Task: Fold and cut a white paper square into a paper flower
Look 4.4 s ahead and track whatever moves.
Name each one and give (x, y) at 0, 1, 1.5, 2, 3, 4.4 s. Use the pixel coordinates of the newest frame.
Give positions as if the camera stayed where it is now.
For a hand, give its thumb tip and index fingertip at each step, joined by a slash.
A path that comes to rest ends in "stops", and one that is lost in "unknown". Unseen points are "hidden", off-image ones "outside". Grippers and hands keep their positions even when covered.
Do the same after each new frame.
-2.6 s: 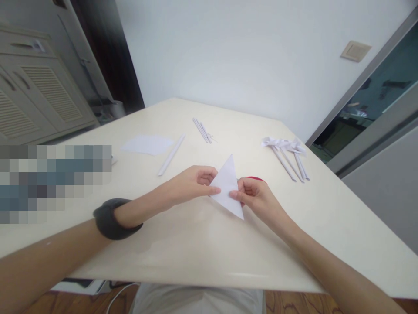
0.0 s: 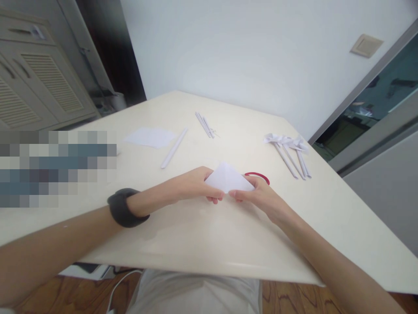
white paper square: (228, 179) (236, 171) (231, 174) (227, 167) (212, 183) (220, 214)
left hand: (225, 197)/(224, 199) (220, 186)/(227, 182) (211, 184)/(211, 186) (231, 183)/(233, 187) (233, 187)/(233, 184) (234, 182)/(234, 185)
right hand: (231, 196)/(236, 198) (240, 185)/(243, 188) (242, 182)/(249, 188) (238, 180)/(237, 184) (239, 186)/(238, 186) (230, 202)/(245, 208)

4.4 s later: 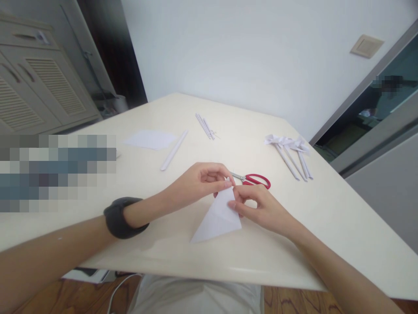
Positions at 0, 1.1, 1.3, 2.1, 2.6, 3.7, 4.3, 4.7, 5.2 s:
white paper square: (220, 217) (231, 174) (223, 173) (203, 151) (197, 150) (188, 154) (193, 158) stops
red-handled scissors: (250, 180) hidden hidden (249, 183) (252, 176) (245, 198) stops
left hand: (234, 184)/(234, 188) (235, 195)/(233, 201) (237, 207)/(230, 212) (230, 179)/(225, 187) (228, 178)/(224, 187) (229, 177)/(215, 194) stops
right hand: (230, 204)/(246, 211) (251, 188)/(235, 175) (249, 191)/(231, 177) (258, 186)/(256, 185) (250, 183)/(251, 177) (240, 201)/(237, 206) (236, 204)/(235, 206) (235, 202)/(236, 206) (233, 199)/(235, 205)

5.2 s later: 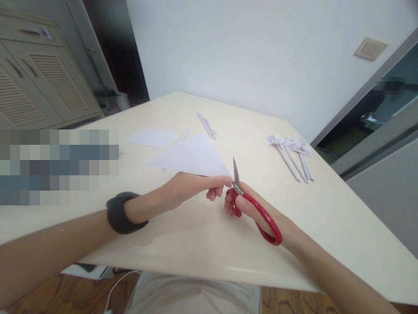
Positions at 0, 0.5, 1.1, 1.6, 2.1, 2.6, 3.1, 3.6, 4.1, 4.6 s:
white paper square: (195, 156) (196, 157) (197, 157) (199, 157) (200, 159) (200, 159) (200, 160) (201, 162) (216, 186) (217, 190)
red-handled scissors: (244, 199) (244, 200) (245, 202) (243, 201) (243, 202) (244, 202) (242, 202) (243, 199) (248, 179) (247, 180)
left hand: (232, 178)/(217, 195) (232, 180)/(217, 197) (234, 181)/(216, 198) (233, 180)/(222, 197) (236, 184)/(216, 201) (235, 184)/(215, 201) (237, 183)/(218, 200) (235, 186)/(220, 202) (232, 226)/(220, 232) (226, 235)/(215, 236)
right hand: (235, 199)/(236, 205) (233, 199)/(234, 207) (231, 199)/(234, 210) (232, 200)/(238, 212) (230, 202)/(239, 211) (231, 199)/(239, 212) (230, 199)/(237, 213) (233, 196)/(241, 210) (252, 182)/(250, 179) (250, 179)/(246, 179)

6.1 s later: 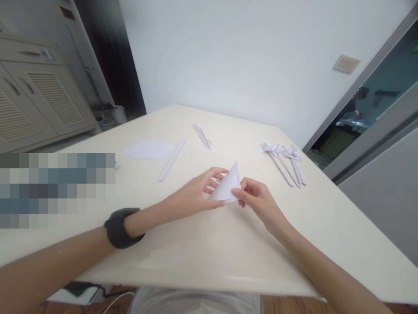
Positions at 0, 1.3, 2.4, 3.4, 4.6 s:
white paper square: (229, 187) (224, 196) (228, 195) (228, 198) (224, 199)
left hand: (225, 203)/(230, 173) (225, 195)/(229, 181) (226, 192)/(231, 181) (225, 190)/(231, 187) (229, 195)/(228, 185)
right hand: (236, 190)/(244, 198) (231, 198)/(226, 191) (235, 194)/(230, 183) (236, 198)/(231, 184) (231, 197)/(229, 195)

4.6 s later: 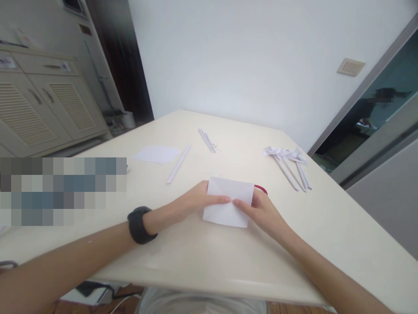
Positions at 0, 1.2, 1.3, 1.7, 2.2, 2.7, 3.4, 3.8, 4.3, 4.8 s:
white paper square: (229, 201) (231, 202) (231, 201) (230, 202) (232, 200) (233, 200) (233, 197) (235, 196) (226, 195) (228, 200)
left hand: (234, 198)/(233, 187) (232, 201)/(233, 188) (233, 200)/(233, 188) (233, 197)/(233, 189) (234, 199)/(235, 193) (232, 197)/(236, 190) (232, 195)/(236, 188) (231, 191)/(236, 190) (223, 184)/(232, 177) (228, 202)/(235, 177)
right hand: (236, 200)/(234, 198) (238, 198)/(235, 195) (237, 198)/(235, 194) (234, 202)/(232, 195) (237, 200)/(233, 191) (239, 197)/(236, 191) (244, 191)/(237, 187) (247, 191)/(239, 189) (233, 212)/(224, 185) (238, 198)/(237, 187)

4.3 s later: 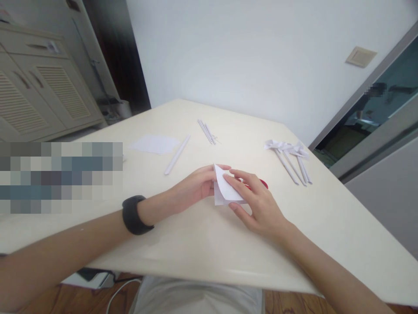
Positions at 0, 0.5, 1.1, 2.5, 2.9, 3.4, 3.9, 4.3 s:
white paper square: (227, 188) (229, 193) (236, 195) (238, 193) (237, 192) (237, 192) (242, 201) (242, 203)
left hand: (224, 175)/(233, 169) (229, 194)/(237, 169) (230, 197)/(232, 198) (229, 204)/(227, 201) (226, 209)/(226, 201) (224, 203)/(223, 194) (228, 212)/(233, 193) (226, 212)/(234, 194)
right hand: (233, 205)/(225, 177) (240, 191)/(238, 179) (238, 190)/(237, 193) (235, 199)/(234, 194) (235, 199)/(233, 193) (243, 189)/(251, 195) (239, 192)/(244, 195) (243, 187)/(249, 193)

